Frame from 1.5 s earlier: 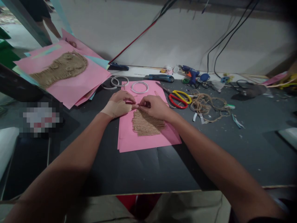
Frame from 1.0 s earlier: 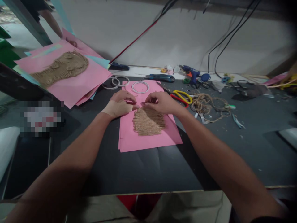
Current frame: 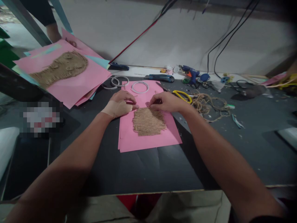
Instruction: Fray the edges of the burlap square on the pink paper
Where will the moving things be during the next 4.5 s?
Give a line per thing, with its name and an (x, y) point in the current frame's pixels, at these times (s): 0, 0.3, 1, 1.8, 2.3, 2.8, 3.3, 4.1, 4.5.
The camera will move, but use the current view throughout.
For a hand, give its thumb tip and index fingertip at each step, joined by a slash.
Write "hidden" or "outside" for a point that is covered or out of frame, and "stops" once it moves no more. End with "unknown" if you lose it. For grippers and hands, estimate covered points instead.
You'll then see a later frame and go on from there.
right hand: (152, 107)/(150, 107) (150, 106)/(150, 107) (150, 107)/(151, 104) (146, 112)/(144, 108) (143, 116)/(140, 110) (145, 115)/(141, 110) (147, 104)/(145, 103) (150, 106)/(149, 103) (150, 106)/(152, 103)

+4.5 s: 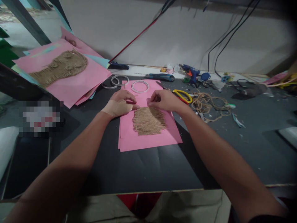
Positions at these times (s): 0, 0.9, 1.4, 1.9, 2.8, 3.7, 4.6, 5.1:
right hand: (150, 105)/(152, 102) (145, 105)/(147, 104) (149, 108)/(140, 110) (156, 103)/(147, 106) (168, 104)/(155, 105) (157, 104)/(150, 106) (153, 102)/(151, 103) (177, 113)/(183, 112)

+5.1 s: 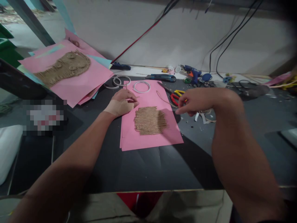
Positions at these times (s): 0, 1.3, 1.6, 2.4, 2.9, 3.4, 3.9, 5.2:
short jute twine strand: hidden hidden hidden (157, 92) (147, 94) (141, 99) (144, 100) (145, 106)
right hand: (179, 113)/(184, 113) (160, 93)/(157, 84) (160, 92)/(157, 87) (160, 91)/(156, 88) (154, 97)/(147, 96) (146, 102)/(140, 102) (148, 101)/(147, 101) (154, 104)/(149, 106)

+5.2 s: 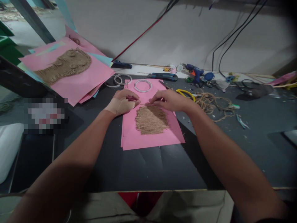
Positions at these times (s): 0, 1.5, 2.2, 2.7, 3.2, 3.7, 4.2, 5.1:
right hand: (155, 103)/(150, 105) (144, 104)/(142, 106) (146, 101)/(147, 101) (145, 104)/(147, 102) (145, 103)/(149, 102) (149, 104)/(152, 101) (150, 104)/(152, 101) (151, 105)/(153, 101)

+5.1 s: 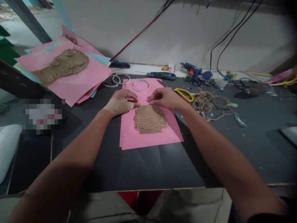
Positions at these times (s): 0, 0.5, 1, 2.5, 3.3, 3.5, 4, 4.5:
short jute twine strand: hidden hidden hidden (114, 86) (128, 90) (131, 90) (145, 96) (143, 100)
left hand: (139, 106)/(138, 103) (140, 106)/(138, 103) (139, 104)/(138, 102) (111, 75)/(111, 82) (132, 84)/(130, 89) (133, 85)/(132, 89) (137, 99)/(136, 99) (138, 101)/(138, 102)
right hand: (150, 105)/(152, 100) (150, 104)/(152, 101) (153, 106)/(151, 103) (153, 103)/(152, 102) (134, 108)/(131, 110) (136, 107)/(134, 109) (152, 97)/(153, 97) (148, 101)/(150, 100)

